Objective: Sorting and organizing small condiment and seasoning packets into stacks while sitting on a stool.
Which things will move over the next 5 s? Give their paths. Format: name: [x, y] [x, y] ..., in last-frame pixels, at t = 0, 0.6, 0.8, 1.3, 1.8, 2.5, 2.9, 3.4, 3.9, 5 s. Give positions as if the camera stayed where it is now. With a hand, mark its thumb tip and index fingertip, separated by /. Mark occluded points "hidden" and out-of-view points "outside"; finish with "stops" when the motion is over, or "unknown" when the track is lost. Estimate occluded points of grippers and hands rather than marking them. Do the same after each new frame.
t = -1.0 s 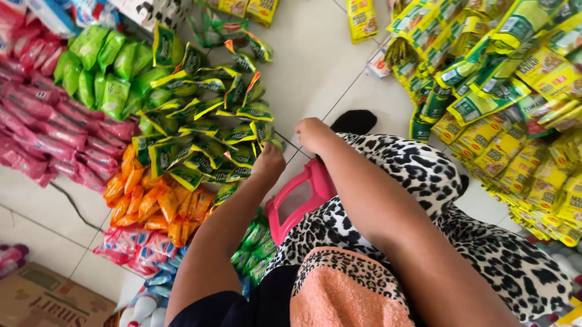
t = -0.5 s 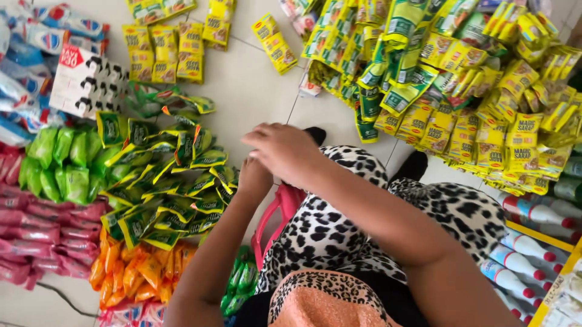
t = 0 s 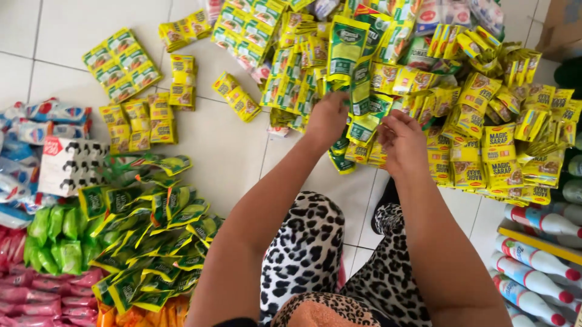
dark green Datu Puti pouch with red corner: [361, 86] [344, 78] [359, 70] [381, 96] [332, 98] [289, 70] [298, 69] [353, 94] [356, 92] [272, 129]
green Datu Puti pouch with yellow border: [346, 47] [346, 47] [346, 47] [346, 47] [346, 47] [327, 72] [345, 88] [364, 103] [365, 98] [261, 142]
left hand: [341, 104]/[342, 96] [346, 85]/[341, 82] [361, 82]/[353, 84] [377, 80]/[358, 53] [324, 73]/[329, 70] [276, 52]/[281, 55] [284, 53]/[288, 53] [345, 76]/[351, 78] [364, 87]/[359, 85] [246, 136]/[250, 127]
right hand: [387, 116]/[391, 110] [380, 114]/[384, 104] [362, 123]/[383, 98] [369, 127]/[382, 99] [342, 134]/[337, 117] [327, 83]/[335, 82] [342, 102]/[356, 88] [354, 119]/[371, 87] [348, 115]/[370, 85] [260, 147]/[265, 144]

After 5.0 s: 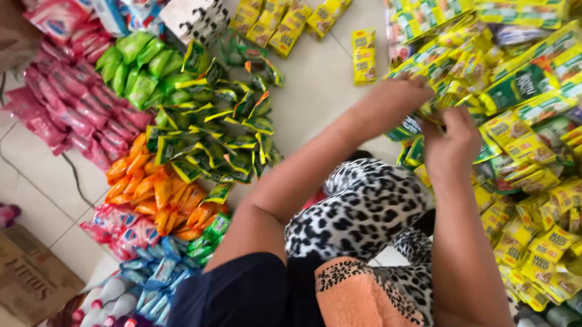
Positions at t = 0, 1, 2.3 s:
dark green Datu Puti pouch with red corner: [426, 111] [273, 153] hidden
green Datu Puti pouch with yellow border: [433, 116] [278, 138] hidden
left hand: [411, 103]/[422, 96] [272, 149]/[277, 145] [533, 104]/[538, 100]
right hand: [420, 120]/[433, 121] [294, 154]/[292, 140] [482, 164]/[485, 159]

